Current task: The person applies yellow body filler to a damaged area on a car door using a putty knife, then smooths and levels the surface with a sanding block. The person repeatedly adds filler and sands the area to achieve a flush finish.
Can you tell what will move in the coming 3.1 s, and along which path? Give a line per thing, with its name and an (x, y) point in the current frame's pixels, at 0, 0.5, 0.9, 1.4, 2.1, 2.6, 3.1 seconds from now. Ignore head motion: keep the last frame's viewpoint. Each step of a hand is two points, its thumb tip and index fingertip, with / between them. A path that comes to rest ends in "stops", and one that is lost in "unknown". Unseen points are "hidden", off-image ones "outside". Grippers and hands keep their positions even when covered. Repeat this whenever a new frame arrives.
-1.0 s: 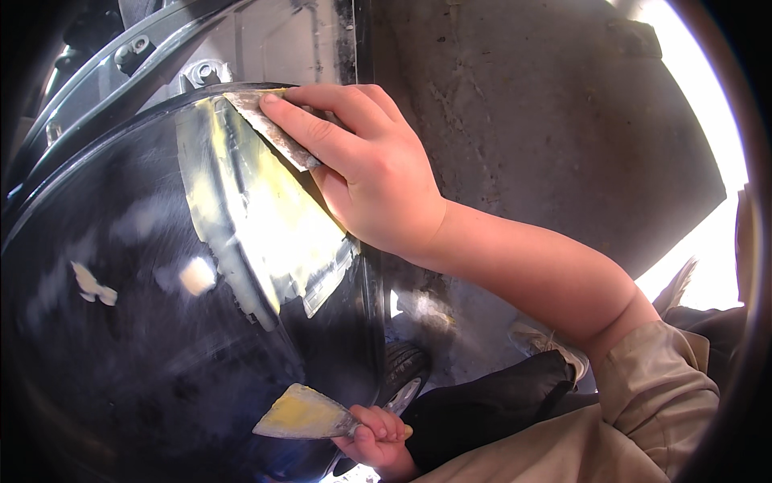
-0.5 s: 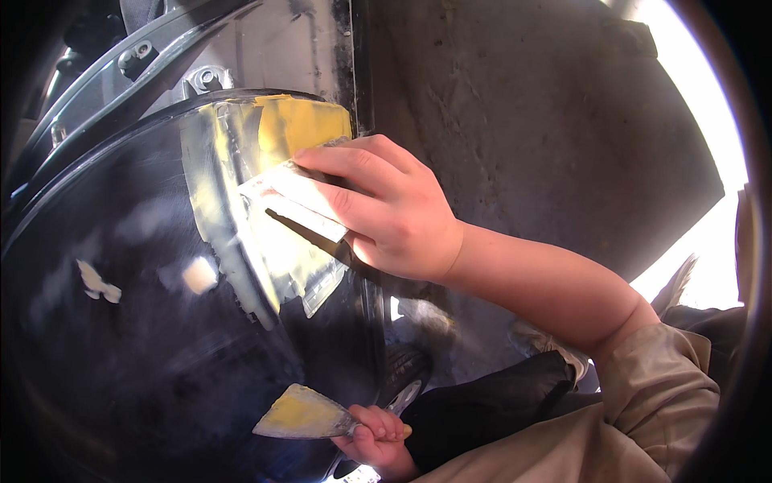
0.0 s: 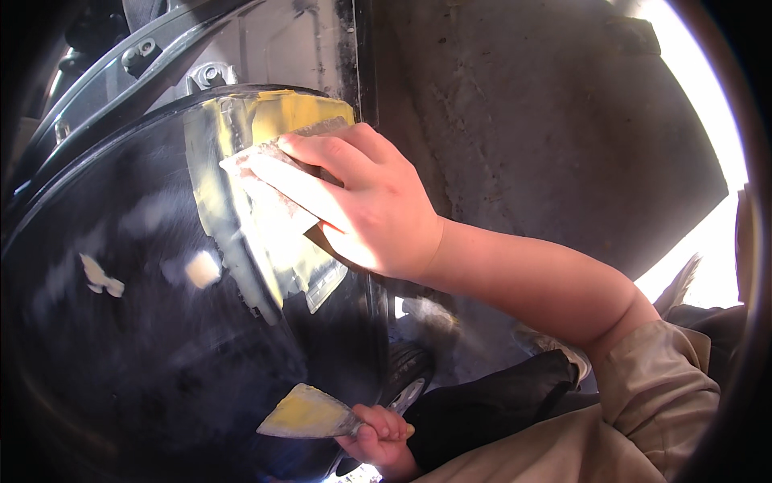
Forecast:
flat rectangular metal spreader: (297, 175) (289, 123) (302, 216) (328, 284) (309, 115) (335, 219) (347, 297)
left hand: (360, 428)/(318, 399) (362, 429)/(322, 404) (363, 431)/(323, 407) (364, 439)/(326, 415) (368, 437)/(319, 413) (367, 434)/(321, 410) (347, 444)/(327, 407)
right hand: (311, 207)/(290, 168) (324, 151)/(274, 113) (330, 240)/(303, 206) (355, 317)/(306, 298) (338, 140)/(297, 104) (349, 243)/(321, 216) (370, 326)/(368, 318)

